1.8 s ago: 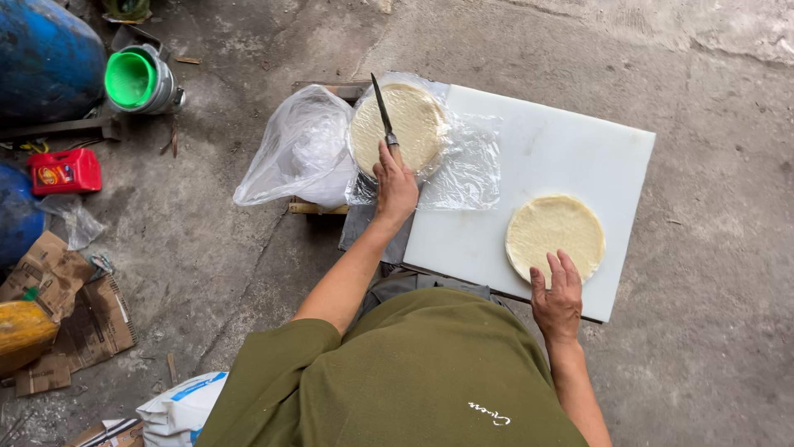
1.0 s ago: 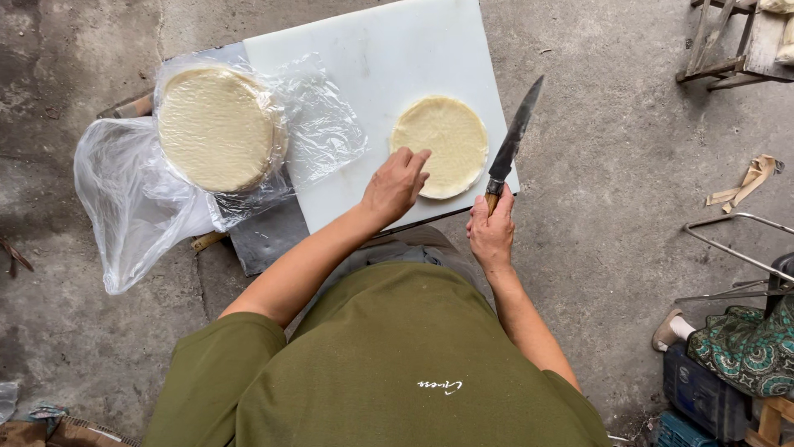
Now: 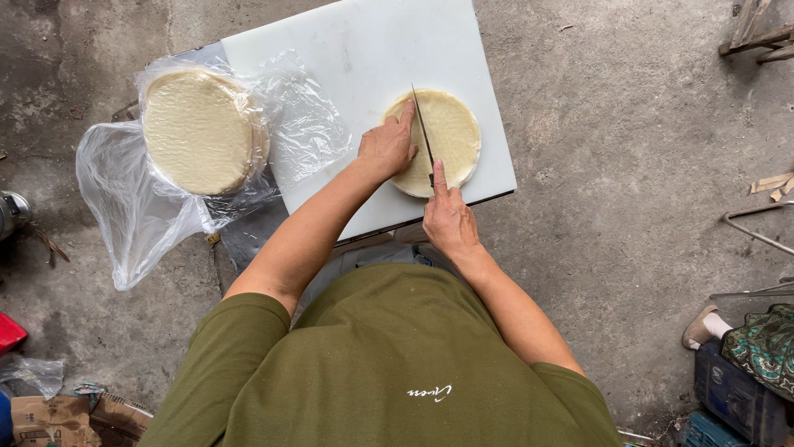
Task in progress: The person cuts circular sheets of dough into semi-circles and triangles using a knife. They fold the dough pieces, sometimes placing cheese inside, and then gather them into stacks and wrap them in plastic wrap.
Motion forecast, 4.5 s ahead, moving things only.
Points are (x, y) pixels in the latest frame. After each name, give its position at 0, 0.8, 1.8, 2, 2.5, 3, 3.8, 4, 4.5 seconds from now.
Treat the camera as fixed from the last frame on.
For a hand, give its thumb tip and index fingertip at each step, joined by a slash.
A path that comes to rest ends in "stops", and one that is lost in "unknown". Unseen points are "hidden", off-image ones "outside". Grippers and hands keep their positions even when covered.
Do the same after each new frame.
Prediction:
kitchen knife with wooden handle: (429, 153) (429, 154) (432, 152) (430, 152) (431, 153) (432, 154) (429, 154) (424, 150) (429, 170)
left hand: (413, 152)/(406, 100) (405, 154)/(410, 113) (397, 130)/(399, 84) (380, 104)/(385, 55) (395, 144)/(422, 102) (398, 143)/(430, 107) (403, 171)/(429, 113) stops
right hand: (432, 201)/(443, 159) (430, 200)/(444, 157) (430, 200)/(446, 158) (431, 201)/(447, 159) (433, 199)/(447, 160) (433, 201)/(446, 159) (439, 194)/(446, 189) (436, 190)/(445, 185) (441, 208)/(448, 201)

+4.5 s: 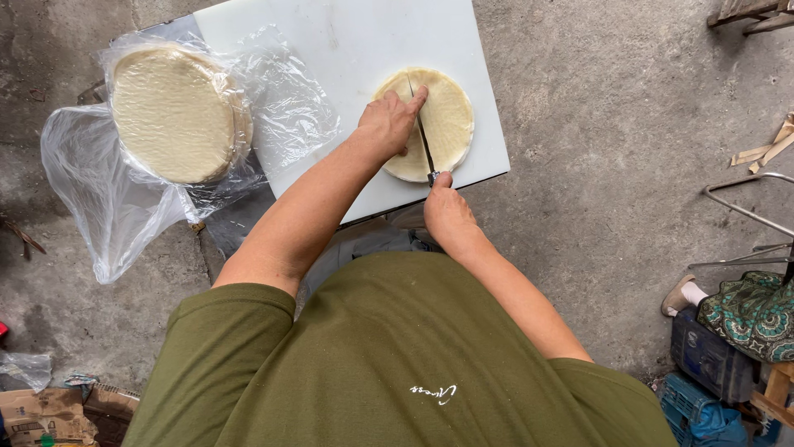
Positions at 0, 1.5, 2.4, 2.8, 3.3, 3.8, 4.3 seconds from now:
kitchen knife with wooden handle: (427, 151) (429, 178) (448, 235) (490, 154) (389, 24) (388, 36) (388, 36)
left hand: (398, 155)/(424, 86) (387, 139)/(418, 77) (392, 136)/(412, 73) (380, 130)/(353, 102) (405, 122)/(377, 121) (401, 131)/(368, 119) (401, 127)/(380, 127)
right hand: (440, 192)/(447, 184) (440, 223)/(446, 218) (459, 265)/(461, 281) (490, 191)/(506, 173) (430, 32)/(420, 6) (440, 128)/(438, 95) (439, 137)/(436, 99)

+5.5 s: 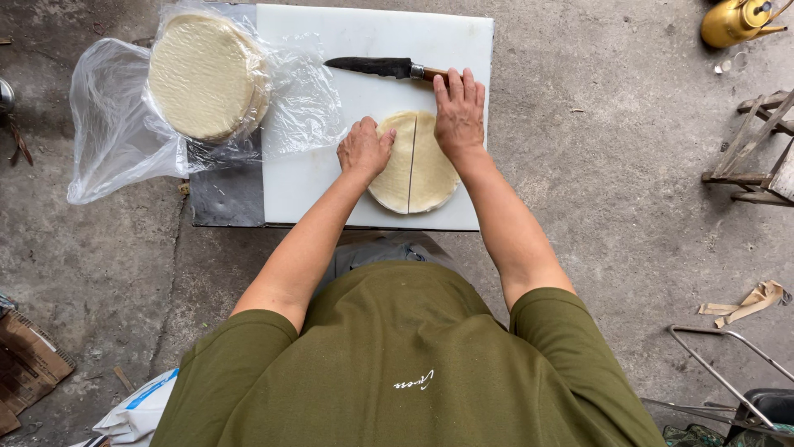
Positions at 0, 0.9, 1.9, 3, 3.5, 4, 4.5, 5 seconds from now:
kitchen knife with wooden handle: (399, 68) (421, 162) (430, 150) (407, 60) stops
small stack of pale dough sheets: (412, 163) (412, 163) (418, 151) (370, 155) (422, 171) (426, 159) (432, 157) (436, 158)
left hand: (393, 131)/(373, 128) (393, 125)/(374, 121) (391, 125)/(375, 124) (340, 139)/(338, 124) (396, 193)/(395, 193) (417, 196)/(418, 202) (399, 175)/(398, 157) (415, 182)/(412, 164)
right hand: (448, 105)/(441, 75) (416, 215)/(426, 180) (417, 197)/(439, 166) (397, 172)/(401, 168) (431, 138)/(434, 130) (415, 112)/(420, 98) (461, 169)/(468, 157) (460, 170)/(465, 164)

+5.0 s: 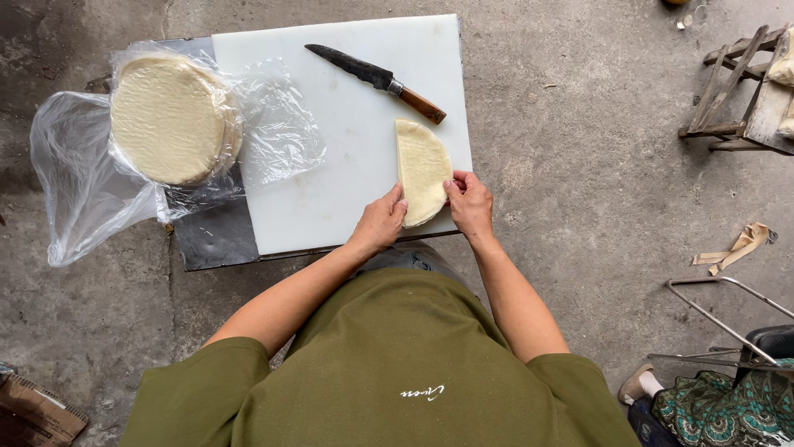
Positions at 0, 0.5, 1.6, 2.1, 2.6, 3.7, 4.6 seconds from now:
left hand: (404, 200)/(398, 181) (400, 212)/(397, 200) (420, 195)/(417, 196) (416, 209)/(410, 209) (417, 209)/(407, 210) (411, 143)/(408, 116) (431, 178)/(431, 123)
right hand: (447, 181)/(450, 173) (437, 198)/(443, 197) (445, 171)/(432, 172) (438, 161)/(444, 163) (436, 163)/(443, 164) (431, 177)/(455, 153) (429, 175)/(425, 162)

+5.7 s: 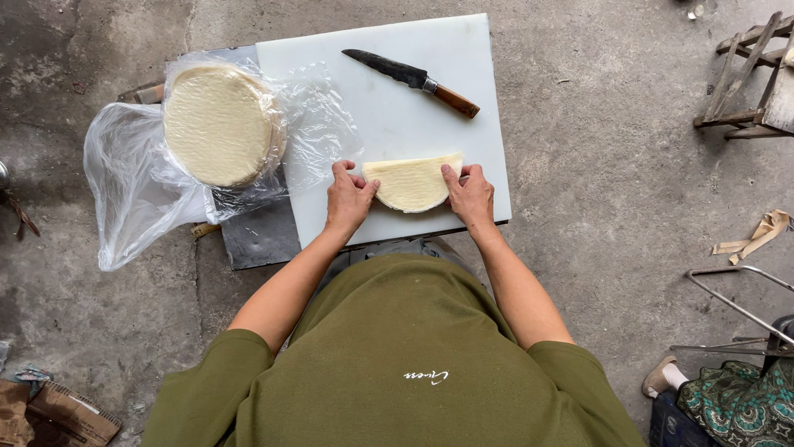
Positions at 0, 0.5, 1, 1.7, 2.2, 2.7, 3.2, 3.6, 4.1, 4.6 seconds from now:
kitchen knife with wooden handle: (413, 77) (413, 77) (413, 77) (420, 77) (450, 190) (448, 201) stops
left hand: (376, 183)/(352, 168) (383, 177)/(356, 147) (382, 165)/(378, 138) (418, 207)/(417, 183) (426, 203)/(418, 180) (426, 205)/(418, 178) (425, 207)/(418, 180) (427, 206)/(422, 180) (371, 177)/(367, 169) (428, 201)/(425, 180)
right hand: (443, 168)/(458, 180) (437, 174)/(465, 164) (398, 212)/(393, 155) (455, 115)/(451, 85) (472, 225)/(470, 196) (473, 239)/(463, 209) (472, 242)/(463, 212) (470, 244)/(460, 213) (468, 239)/(462, 209) (468, 239)/(464, 207)

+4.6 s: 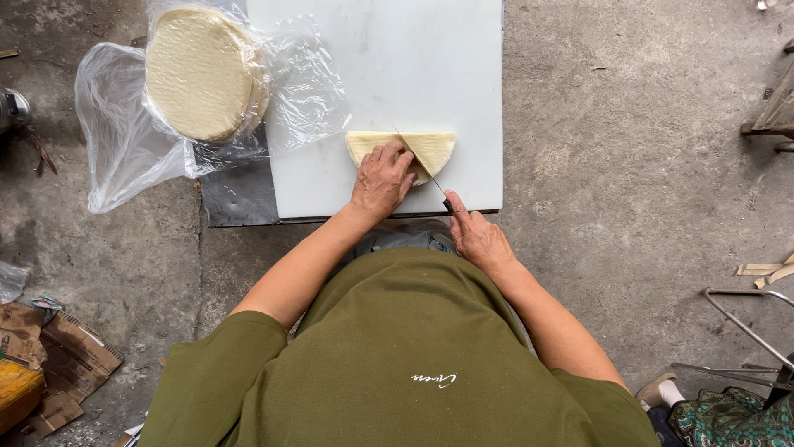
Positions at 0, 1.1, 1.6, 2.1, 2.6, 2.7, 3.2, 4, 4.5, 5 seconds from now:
kitchen knife with wooden handle: (433, 180) (429, 180) (427, 179) (423, 176) (420, 176) (419, 176) (425, 178) (438, 233) (379, 178) (377, 175)
small stack of pale dough sheets: (401, 156) (401, 156) (401, 156) (401, 156) (401, 156) (401, 156) (401, 156) (393, 142) (396, 142) (404, 144)
left hand: (411, 178)/(409, 155) (408, 178)/(413, 145) (398, 176)/(418, 144) (397, 176)/(418, 144) (395, 177)/(417, 144) (396, 174)/(418, 142) (392, 171)/(412, 136) (363, 126)/(363, 104) (371, 143)/(380, 125) (381, 144)/(388, 127)
right hand: (451, 223)/(451, 189) (443, 225)/(444, 188) (442, 219)/(456, 212) (446, 198)/(451, 225) (441, 196)/(429, 224) (439, 195)/(429, 222) (438, 212)/(449, 215) (430, 268)/(449, 274) (369, 212)/(386, 221) (364, 211)/(380, 220)

